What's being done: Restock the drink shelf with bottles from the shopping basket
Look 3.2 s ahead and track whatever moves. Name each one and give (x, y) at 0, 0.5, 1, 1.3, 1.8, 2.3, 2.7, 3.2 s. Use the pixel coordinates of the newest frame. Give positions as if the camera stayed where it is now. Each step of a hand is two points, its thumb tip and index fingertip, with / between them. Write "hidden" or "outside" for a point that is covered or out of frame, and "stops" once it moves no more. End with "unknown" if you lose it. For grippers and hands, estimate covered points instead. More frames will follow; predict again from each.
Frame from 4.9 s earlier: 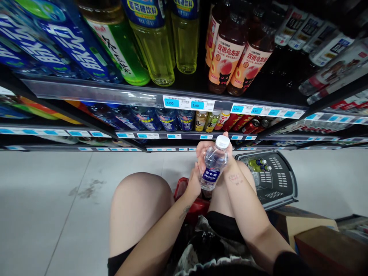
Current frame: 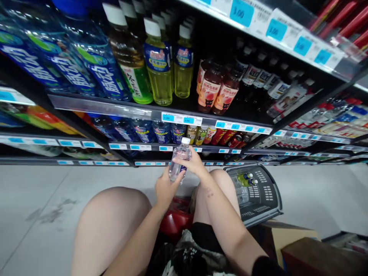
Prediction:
clear water bottle with purple label: (180, 160) (197, 163) (208, 159) (276, 132) (280, 106) (282, 106) (283, 104) (285, 105)
left hand: (182, 171)/(176, 168) (183, 197)/(180, 196) unknown
right hand: (175, 159)/(181, 149) (190, 162)/(197, 149) (202, 157)/(210, 149) (270, 125)/(292, 119) (275, 100)/(291, 96) (282, 105)/(292, 93) (284, 101)/(295, 95) (275, 110)/(293, 91)

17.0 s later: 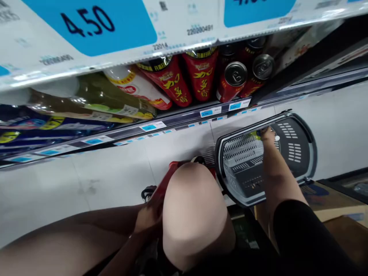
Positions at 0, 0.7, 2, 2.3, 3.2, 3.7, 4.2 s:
left hand: (163, 209)/(165, 206) (166, 205)/(168, 204) outside outside outside outside outside

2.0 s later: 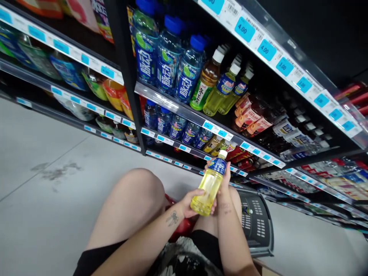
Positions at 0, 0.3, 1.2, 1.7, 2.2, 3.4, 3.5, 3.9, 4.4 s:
yellow drink bottle with blue label: (210, 184) (207, 174) (215, 180) (214, 179) (215, 180) (215, 184) stops
left hand: (202, 191)/(218, 195) (200, 177)/(216, 181) (206, 186)/(223, 191) (206, 186)/(223, 192) (207, 186)/(222, 194) (219, 189)/(219, 187) stops
right hand: (229, 157)/(214, 160) (226, 157)/(205, 160) (238, 161)/(215, 155) (235, 161)/(216, 160) (235, 161)/(215, 158) (234, 159)/(216, 170) stops

